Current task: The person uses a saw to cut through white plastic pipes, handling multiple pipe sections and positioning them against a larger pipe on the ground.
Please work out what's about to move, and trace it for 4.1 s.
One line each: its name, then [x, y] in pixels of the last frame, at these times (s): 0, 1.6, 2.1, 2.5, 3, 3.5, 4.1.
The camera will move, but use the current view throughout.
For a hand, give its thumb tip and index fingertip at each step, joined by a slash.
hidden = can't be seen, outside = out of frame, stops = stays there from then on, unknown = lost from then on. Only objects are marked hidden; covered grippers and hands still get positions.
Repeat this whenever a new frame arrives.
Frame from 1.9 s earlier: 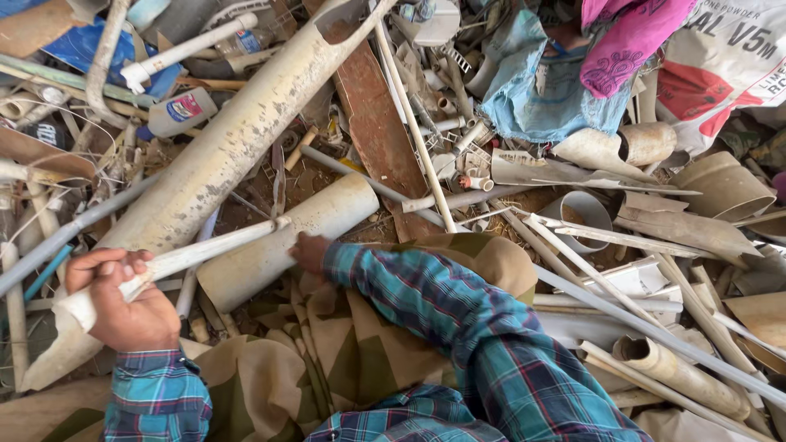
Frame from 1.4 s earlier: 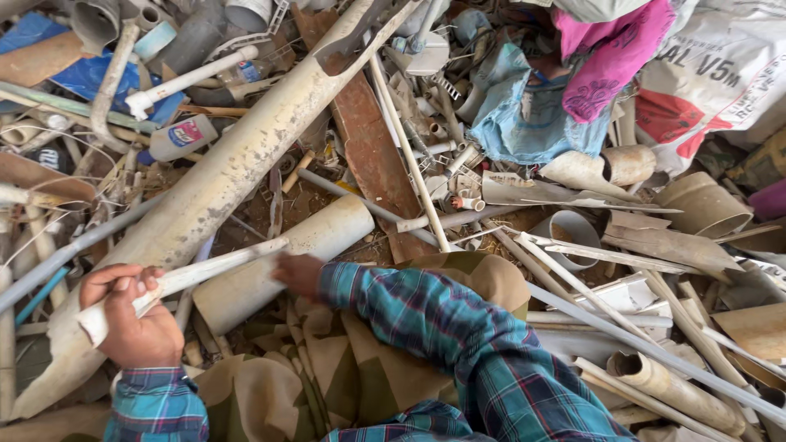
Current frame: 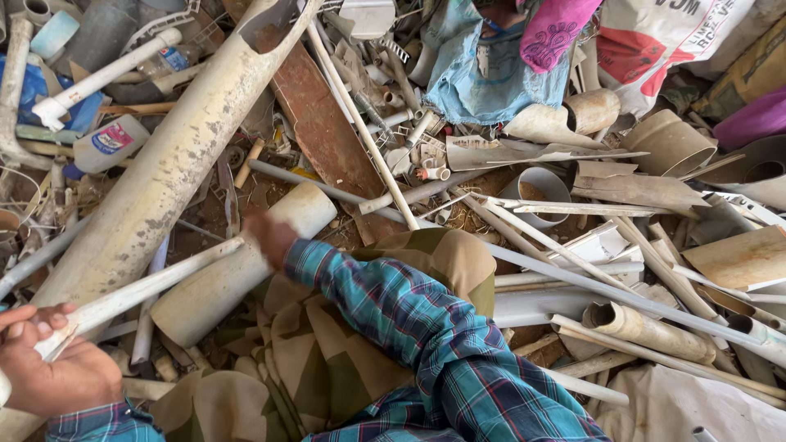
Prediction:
thin white plastic pipe with broken ends: [123, 298] [114, 304] [119, 296] [105, 296] [117, 299] [126, 298] [113, 296]
red hand saw blade with handle: hidden hidden [260, 237] [253, 245] [252, 242] [198, 261] [175, 240]
left hand: [25, 333]/[33, 324] [56, 320]/[61, 314] [73, 306]/[75, 298] [37, 305]/[38, 296] [18, 318]/[19, 312] [26, 317]/[26, 310] [39, 300]/[43, 294]
right hand: [263, 243]/[252, 226] [237, 270]/[231, 255] [256, 254]/[259, 250] [246, 269]/[249, 263] [249, 276]/[256, 270] [228, 301]/[226, 292] [217, 292]/[217, 284]

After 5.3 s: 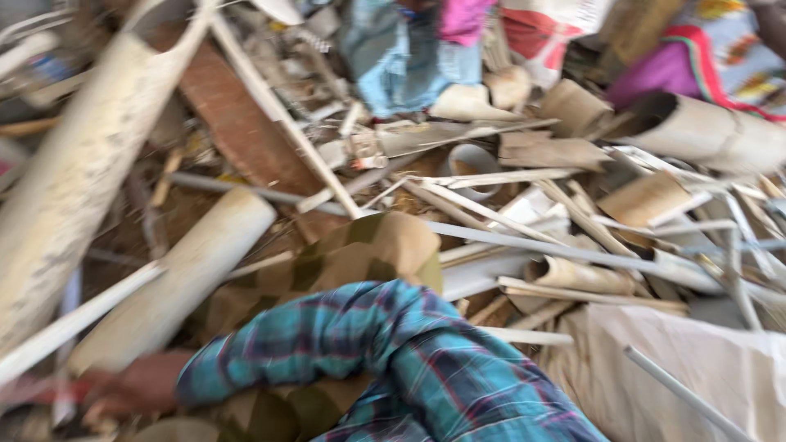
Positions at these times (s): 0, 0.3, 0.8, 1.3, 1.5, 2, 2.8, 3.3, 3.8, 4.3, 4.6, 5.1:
thin white plastic pipe with broken ends: [55, 334] [36, 351] [14, 344] [5, 348] outside outside [32, 348] outside [102, 237] outside outside outside
red hand saw blade with handle: [43, 393] [60, 332] [59, 318] [50, 331] [133, 267] [58, 331] [24, 355] [56, 260] [163, 177] [168, 205] [116, 293] [130, 279]
left hand: [3, 332]/[3, 339] [38, 305]/[18, 320] outside outside outside outside outside outside [69, 315]/[110, 300] outside outside outside
right hand: [113, 409]/[102, 372] [94, 385]/[103, 367] [147, 345]/[143, 330] [138, 345]/[141, 337] [160, 316]/[172, 314] [132, 354]/[130, 343] [112, 379]/[110, 360] [102, 340]/[99, 306] [133, 196]/[127, 192] [162, 250]/[169, 254] [147, 325]/[158, 322] [155, 309]/[167, 316]

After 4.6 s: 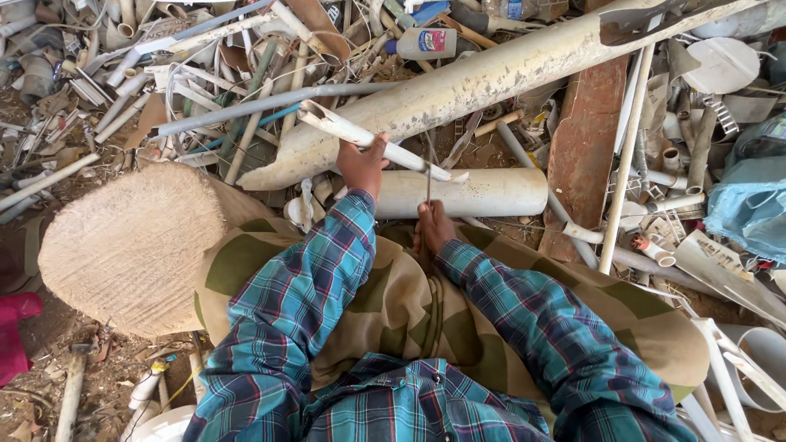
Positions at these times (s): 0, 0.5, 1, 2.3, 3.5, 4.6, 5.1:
thin white plastic pipe with broken ends: [378, 146] [372, 140] [398, 115] [400, 153] [381, 144] [336, 188] [417, 173]
red hand saw blade with handle: [429, 172] [442, 171] [429, 141] [456, 181] [425, 165] [481, 107] [476, 110]
left hand: [385, 134]/[369, 130] [383, 135]/[373, 134] [427, 137]/[412, 131] [400, 171]/[404, 160] [394, 129]/[384, 131] [432, 128]/[406, 103] [453, 171]/[444, 152]
right hand: [421, 205]/[422, 208] [433, 201]/[429, 210] [431, 197]/[424, 209] [452, 196]/[446, 208] [420, 197]/[422, 200] [471, 162]/[468, 155] [490, 153]/[493, 162]

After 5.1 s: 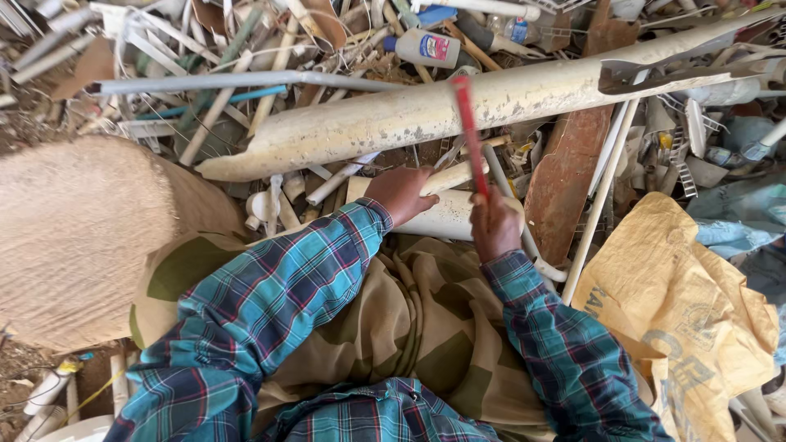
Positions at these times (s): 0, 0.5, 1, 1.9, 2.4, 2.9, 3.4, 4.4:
thin white plastic pipe with broken ends: [399, 196] [370, 215] [375, 209] [368, 211] [370, 206] [376, 201] [383, 205] [380, 210]
red hand saw blade with handle: [472, 145] [488, 130] [479, 143] [438, 151] [502, 129] [510, 123] [475, 141] [492, 137]
left hand: [437, 202]/[429, 179] [432, 205]/[423, 188] [432, 201]/[419, 186] [425, 193]/[418, 183] [446, 201]/[429, 183] stops
right hand: [480, 193]/[480, 201] [492, 183]/[484, 193] [490, 199]/[489, 197] [476, 192]/[470, 196] [501, 186]/[495, 196] [502, 192]/[488, 196] [485, 195]/[480, 203] [490, 191]/[484, 197]

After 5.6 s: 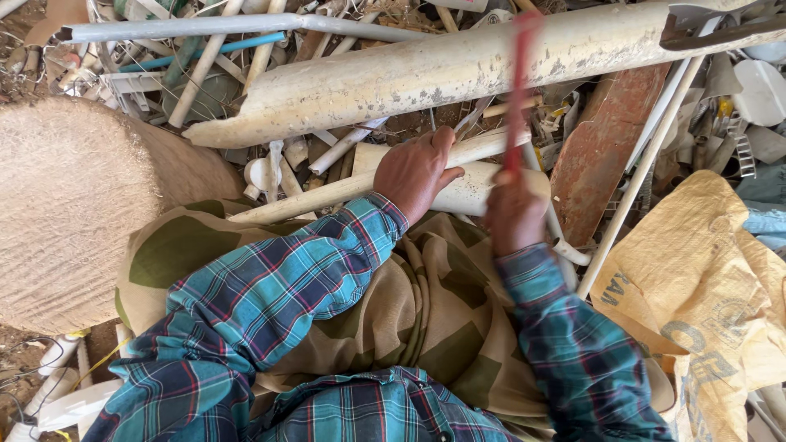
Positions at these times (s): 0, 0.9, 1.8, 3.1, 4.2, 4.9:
red hand saw blade with handle: [517, 104] [495, 107] [527, 100] [468, 118] [546, 88] [457, 126]
right hand: [503, 175]/[494, 174] [497, 173]/[492, 180] [508, 165]/[498, 176] [498, 171]/[486, 179] [520, 161]/[504, 176] [492, 172]/[476, 177]

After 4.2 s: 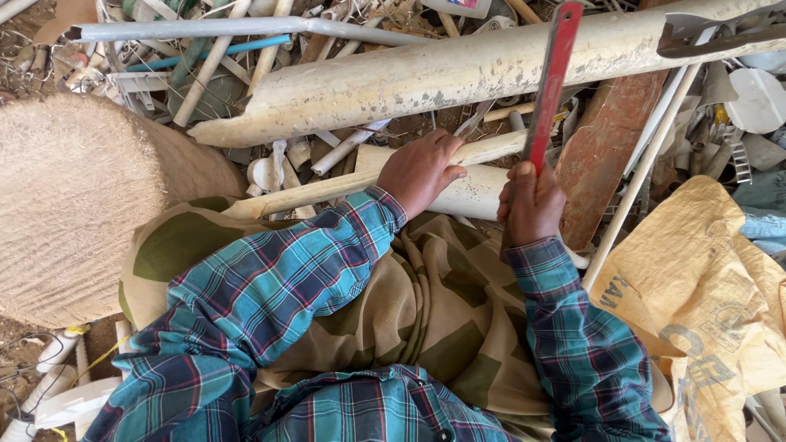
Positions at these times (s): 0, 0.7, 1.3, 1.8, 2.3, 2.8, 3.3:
thin white plastic pipe with broken ends: [381, 177] [375, 175] [386, 176] [386, 172] [390, 171] [390, 169] [369, 166]
red hand saw blade with handle: [549, 96] [461, 130] [465, 124] [552, 94] [497, 112] [482, 118] [539, 97]
left hand: [463, 173]/[455, 143] [463, 170]/[451, 143] [456, 166]/[449, 136] [451, 168]/[446, 138] [453, 169]/[448, 140] [453, 169]/[451, 137] [448, 165]/[451, 139]
right hand: [522, 167]/[506, 181] [494, 176]/[478, 182] [506, 173]/[488, 181] [525, 168]/[515, 175] [496, 179]/[487, 186] [509, 171]/[492, 181] [513, 170]/[498, 174]

